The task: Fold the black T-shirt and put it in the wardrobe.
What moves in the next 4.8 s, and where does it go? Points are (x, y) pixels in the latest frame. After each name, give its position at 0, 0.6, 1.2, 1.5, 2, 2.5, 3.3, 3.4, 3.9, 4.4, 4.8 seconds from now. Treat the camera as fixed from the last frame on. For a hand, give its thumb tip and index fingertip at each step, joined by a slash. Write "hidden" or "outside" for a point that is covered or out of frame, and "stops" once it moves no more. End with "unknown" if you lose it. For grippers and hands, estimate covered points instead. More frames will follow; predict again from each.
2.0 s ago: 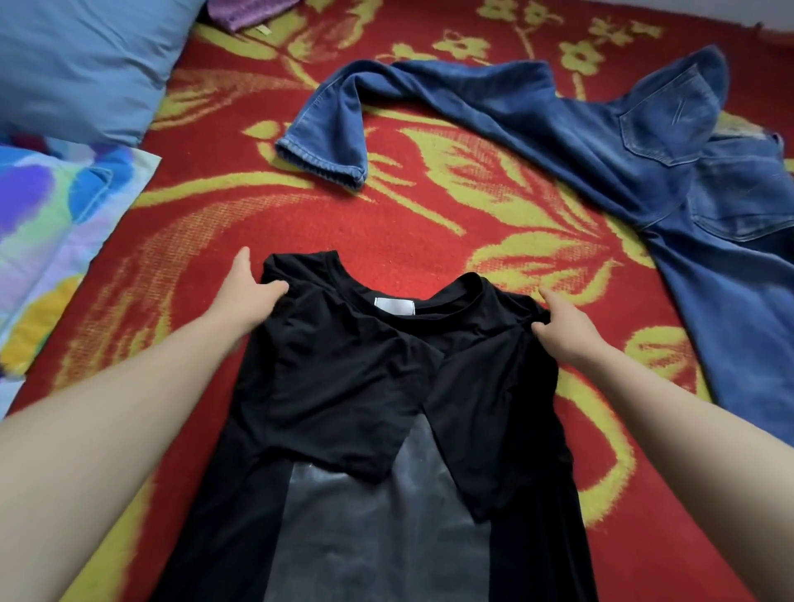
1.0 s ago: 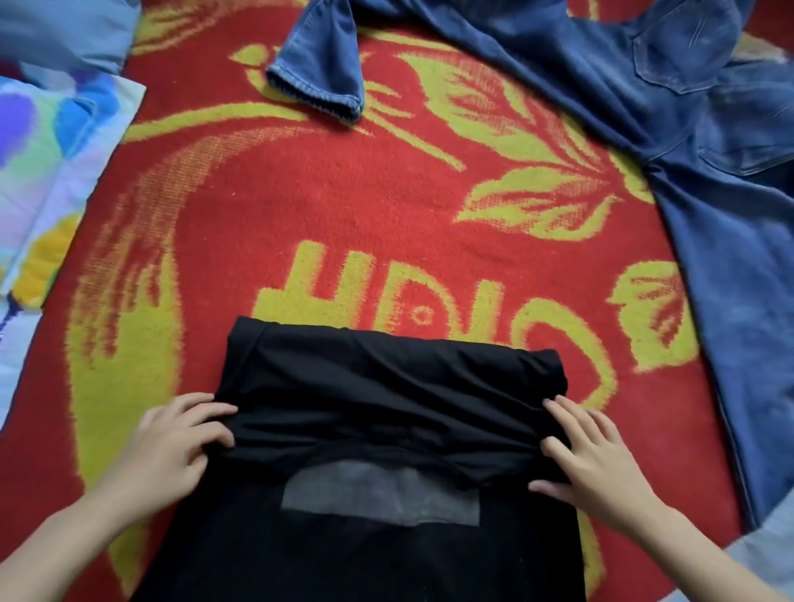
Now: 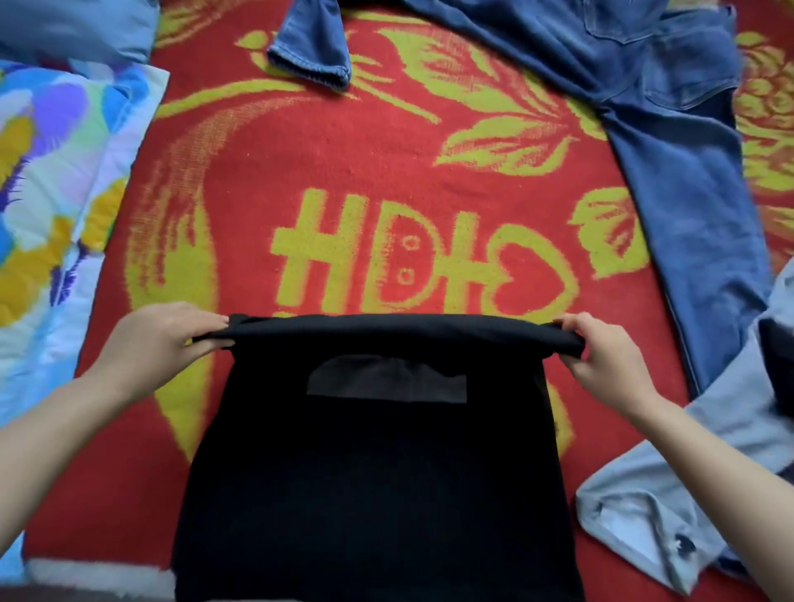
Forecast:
black T-shirt with grey print: (385, 453) (384, 499) (380, 482) (373, 438) (372, 510) (368, 494) (334, 516) (266, 544) (261, 508) (275, 489) (255, 494)
left hand: (229, 338)/(225, 329) (257, 470)/(223, 469) (228, 367)/(229, 357) (202, 336)/(206, 331) (247, 549)/(218, 539) (333, 489)/(322, 433) (233, 537)/(218, 489) (203, 530)/(182, 488) (248, 588)/(222, 512) outside/(267, 495) (257, 574)/(255, 482)
right hand: (561, 352)/(551, 327) (530, 529)/(550, 499) (557, 377)/(558, 371) (572, 358)/(567, 356) (502, 567)/(537, 547) (443, 472)/(456, 433) (438, 479)/(462, 467) (323, 491)/(346, 463) outside/(301, 523) (366, 553)/(306, 518) (303, 526)/(289, 522)

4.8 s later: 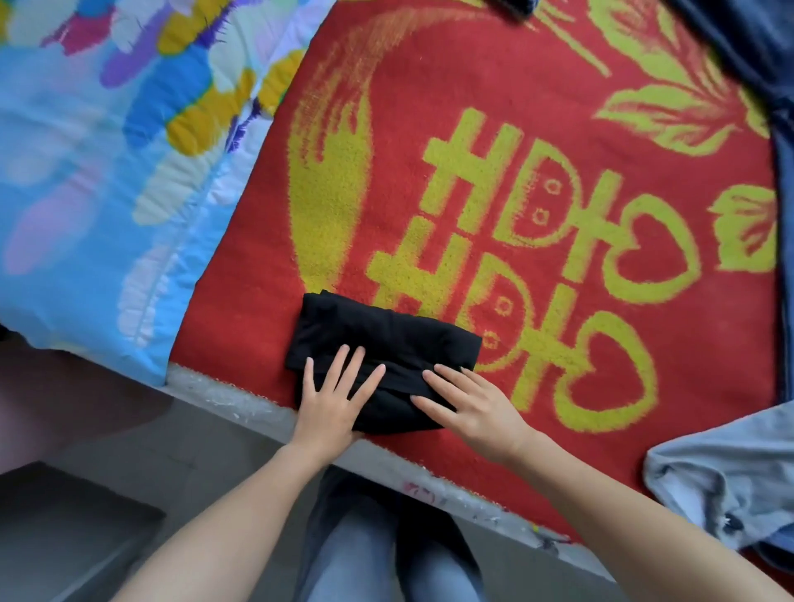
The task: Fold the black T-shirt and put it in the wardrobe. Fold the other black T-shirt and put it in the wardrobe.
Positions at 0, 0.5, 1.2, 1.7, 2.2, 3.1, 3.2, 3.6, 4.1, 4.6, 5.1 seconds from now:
black T-shirt with grey print: (385, 360) hidden hidden hidden hidden outside outside outside outside hidden hidden
left hand: (351, 434)/(379, 353) (217, 500)/(261, 445) unknown
right hand: (438, 391)/(417, 388) (376, 487)/(345, 484) unknown

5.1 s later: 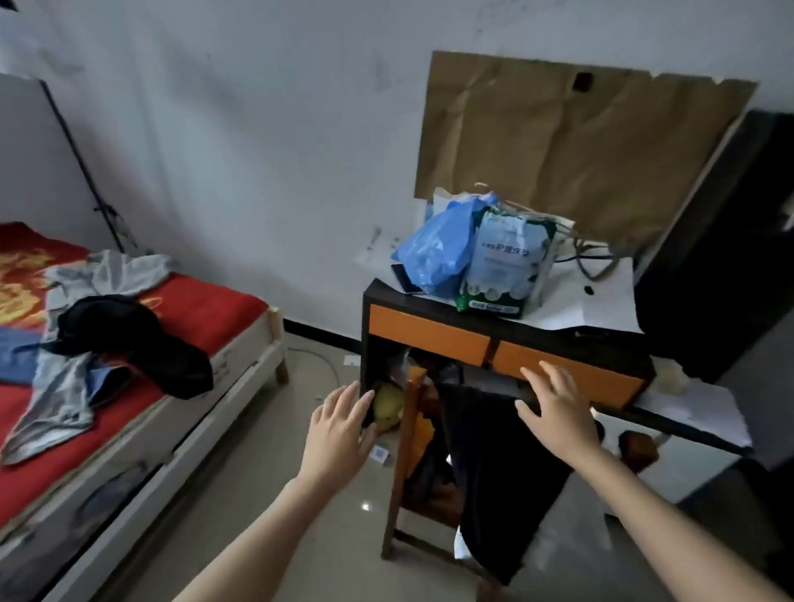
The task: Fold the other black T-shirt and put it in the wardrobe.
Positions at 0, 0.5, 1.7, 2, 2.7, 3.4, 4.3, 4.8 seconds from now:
plain black T-shirt: (506, 478) (525, 466) (102, 328) outside outside outside outside outside
left hand: (374, 428)/(370, 400) (493, 421)/(505, 398) (13, 273)/(20, 284) outside outside outside outside outside
right hand: (516, 395)/(525, 361) (559, 418)/(551, 407) (139, 250)/(157, 255) outside outside outside outside outside

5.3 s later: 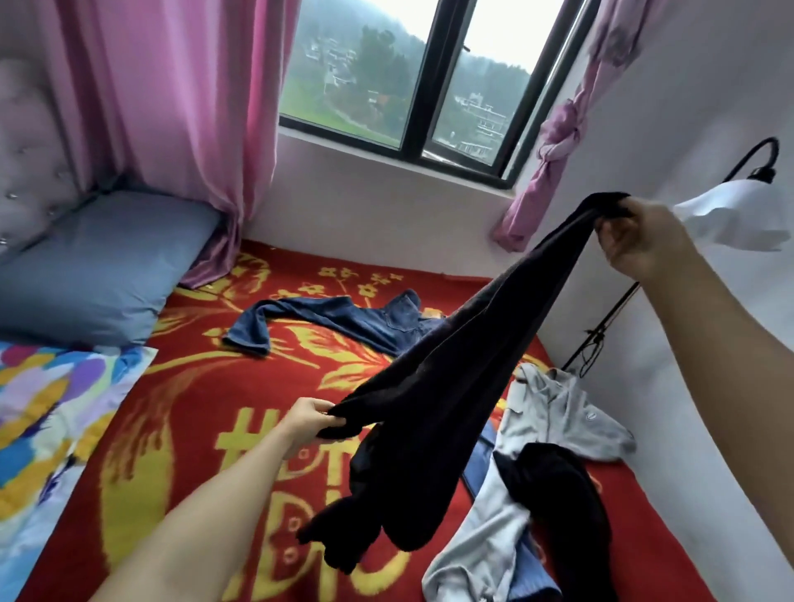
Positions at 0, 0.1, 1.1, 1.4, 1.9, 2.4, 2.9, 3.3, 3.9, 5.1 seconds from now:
plain black T-shirt: (447, 397) (437, 408) (341, 395) (312, 483) (278, 538) (278, 538) (278, 538) (291, 441) (312, 439) (296, 463)
left hand: (342, 426)/(345, 423) (298, 401)/(298, 401) (152, 409)/(162, 402) outside (215, 548)/(203, 543) (220, 418)/(217, 405) (236, 400)/(226, 371) (242, 397)/(240, 386) (277, 412)/(271, 403) (183, 401)/(194, 391)
right hand: (610, 201)/(600, 197) (606, 262)/(598, 259) (482, 384)/(478, 370) (444, 513)/(432, 505) (394, 490)/(400, 482) (332, 412)/(343, 412) (316, 393)/(338, 375) (363, 385)/(366, 384) (315, 374)/(320, 358) (362, 386)/(371, 390)

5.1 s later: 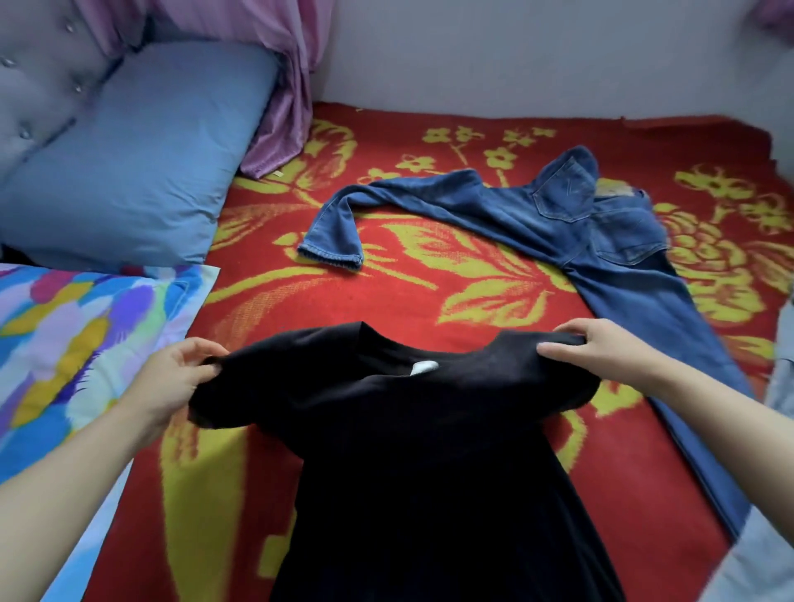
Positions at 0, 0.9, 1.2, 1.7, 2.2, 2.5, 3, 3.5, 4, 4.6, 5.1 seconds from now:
plain black T-shirt: (416, 472) outside outside hidden hidden hidden (385, 470) (391, 522) (391, 531) (388, 558) (395, 544)
left hand: (218, 374)/(229, 361) (358, 533)/(355, 539) (169, 504)/(186, 502) unknown
right hand: (533, 347)/(550, 354) (697, 415)/(722, 438) outside unknown

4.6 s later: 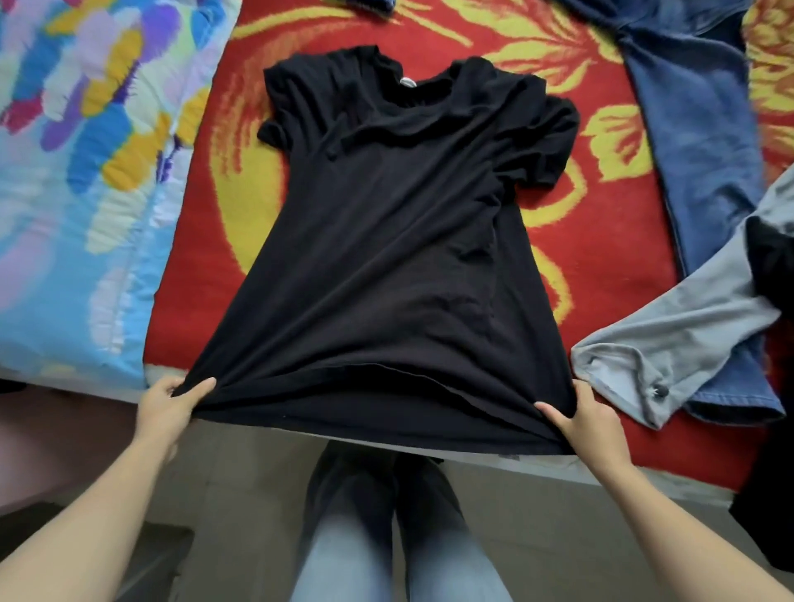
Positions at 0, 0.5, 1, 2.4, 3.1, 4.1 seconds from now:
plain black T-shirt: (397, 254) (404, 250) (401, 249) (402, 222) (403, 193) (413, 208)
left hand: (215, 383)/(204, 387) (328, 479)/(339, 396) (328, 435)/(334, 398) (302, 142)/(292, 123) (322, 80)/(313, 80) (486, 80)/(465, 39)
right hand: (539, 410)/(571, 394) (464, 494)/(452, 429) (480, 469)/(463, 418) (503, 159)/(517, 154) (528, 121)/(549, 117) (550, 154)/(574, 151)

